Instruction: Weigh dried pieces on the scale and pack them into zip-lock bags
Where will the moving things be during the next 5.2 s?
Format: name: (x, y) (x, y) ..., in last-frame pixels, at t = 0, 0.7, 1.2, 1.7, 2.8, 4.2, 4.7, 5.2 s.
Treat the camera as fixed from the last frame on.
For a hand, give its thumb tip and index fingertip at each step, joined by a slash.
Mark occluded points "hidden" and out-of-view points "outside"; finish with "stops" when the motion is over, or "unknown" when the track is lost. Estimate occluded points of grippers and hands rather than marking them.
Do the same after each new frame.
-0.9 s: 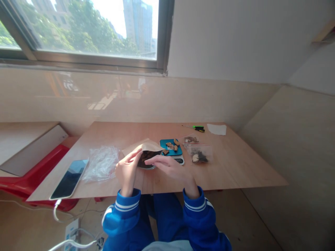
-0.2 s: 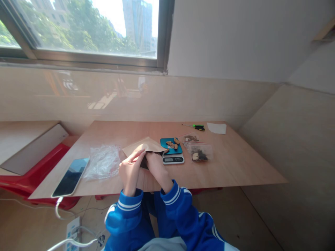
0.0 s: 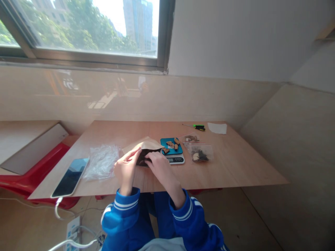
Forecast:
left hand: (139, 152)/(137, 150) (132, 151)/(130, 149) (133, 151)/(130, 150) (135, 152)/(134, 150) (140, 152)/(138, 151) (135, 148)/(134, 147) (136, 148)/(134, 147) (127, 144)/(121, 136)
right hand: (147, 160)/(145, 160) (166, 143)/(164, 142) (172, 145)/(165, 142) (143, 168)/(130, 173) (143, 163)/(140, 165) (170, 140)/(167, 139) (191, 150)/(189, 145) (190, 157)/(190, 150)

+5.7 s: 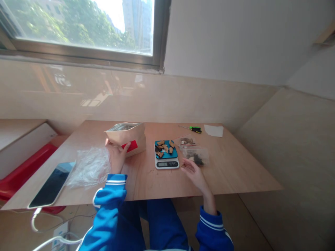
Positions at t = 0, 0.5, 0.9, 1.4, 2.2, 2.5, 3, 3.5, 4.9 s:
clear zip-lock bag: hidden hidden (102, 170) (138, 167) (138, 162) (141, 162) (144, 162) (147, 166) (142, 161)
oval dried slice: (184, 167) (182, 170) (182, 172) (183, 175) stops
handful of tan dried slices: (166, 148) (166, 148) (166, 148) (166, 148) (166, 148) (165, 149) (163, 145) (143, 155) (138, 164)
left hand: (130, 144)/(110, 136) (125, 149)/(103, 139) (105, 166)/(103, 166) (137, 169)/(139, 162) (132, 161)/(132, 153) (137, 160)/(136, 151) (142, 159)/(140, 151) (144, 160)/(141, 149) (136, 158)/(132, 148)
right hand: (182, 168)/(182, 160) (181, 172)/(179, 166) (179, 167)/(175, 165) (143, 165)/(139, 165) (165, 148)/(169, 140) (168, 147)/(168, 142) (161, 144)/(159, 136) (146, 156)/(139, 151) (160, 146)/(160, 141)

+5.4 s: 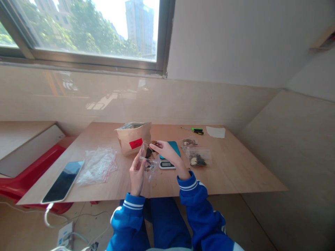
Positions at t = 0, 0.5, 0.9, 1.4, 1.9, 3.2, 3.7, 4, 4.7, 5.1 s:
clear zip-lock bag: (149, 162) (138, 160) (142, 155) (152, 161) (154, 166) (159, 166) (159, 165) (158, 165) stops
handful of tan dried slices: (149, 164) (139, 158) (146, 161) (152, 167) (154, 172) (160, 173) (159, 172) (159, 172) stops
small bunch of dark dried slices: (153, 146) (138, 154) (144, 157) (149, 163) (147, 169) stops
left hand: (145, 159)/(141, 149) (133, 159)/(127, 150) (143, 162)/(136, 147) (141, 157)/(143, 153) (135, 156)/(138, 161) (139, 158)/(139, 161) (140, 155)/(142, 162) (142, 156)/(143, 160) stops
right hand: (149, 145)/(147, 148) (148, 154)/(148, 140) (144, 167)/(144, 147) (164, 156)/(158, 149) (171, 154)/(168, 156) (180, 154)/(176, 157) (179, 153)/(175, 155) (174, 154)/(173, 154) (174, 154)/(172, 156) (170, 156)/(167, 156)

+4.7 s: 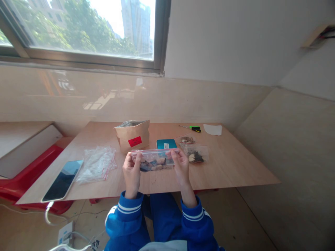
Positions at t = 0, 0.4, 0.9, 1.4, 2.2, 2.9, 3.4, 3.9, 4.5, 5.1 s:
clear zip-lock bag: (156, 161) (154, 161) (154, 161) (155, 162) (154, 163) (155, 164) (155, 165) (155, 166) (155, 166) (153, 168)
handful of tan dried slices: (157, 164) (156, 163) (156, 163) (156, 164) (155, 164) (156, 166) (156, 166) (156, 168) (156, 168) (153, 171)
small bunch of dark dried slices: (148, 165) (148, 165) (148, 164) (148, 166) (148, 164) (149, 168) (149, 168) (149, 171) (150, 170) (149, 173)
left hand: (140, 153)/(140, 156) (141, 154)/(142, 157) (142, 155)/(141, 156) (144, 155)/(144, 154) (143, 156)/(143, 156) (147, 159)/(146, 158) (148, 160)/(147, 161) (149, 161)/(149, 159) (152, 161)/(151, 161) (153, 162)/(152, 163)
right hand: (172, 150)/(170, 152) (168, 152)/(165, 153) (168, 152)/(166, 152) (167, 152)/(166, 153) (163, 157)/(162, 154) (163, 155)/(163, 157) (164, 156)/(164, 159) (163, 159)/(162, 156) (161, 158)/(161, 161) (156, 161)/(155, 161)

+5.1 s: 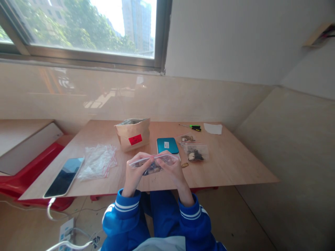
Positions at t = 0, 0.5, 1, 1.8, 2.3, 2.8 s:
clear zip-lock bag: (154, 165) (156, 163) (182, 155) (201, 150) (203, 152) (203, 152)
oval dried slice: (185, 165) (185, 165) (185, 165) (185, 165) (184, 165) (171, 145)
handful of tan dried slices: (154, 168) (156, 167) (181, 159) (200, 152) (204, 155) (204, 155)
small bunch of dark dried slices: (150, 169) (152, 168) (178, 158) (195, 151) (198, 154) (198, 154)
left hand: (154, 159)/(153, 161) (153, 159)/(153, 160) (147, 153)/(162, 159) (129, 151)/(143, 156) (111, 130)/(113, 127) (129, 129)/(130, 130)

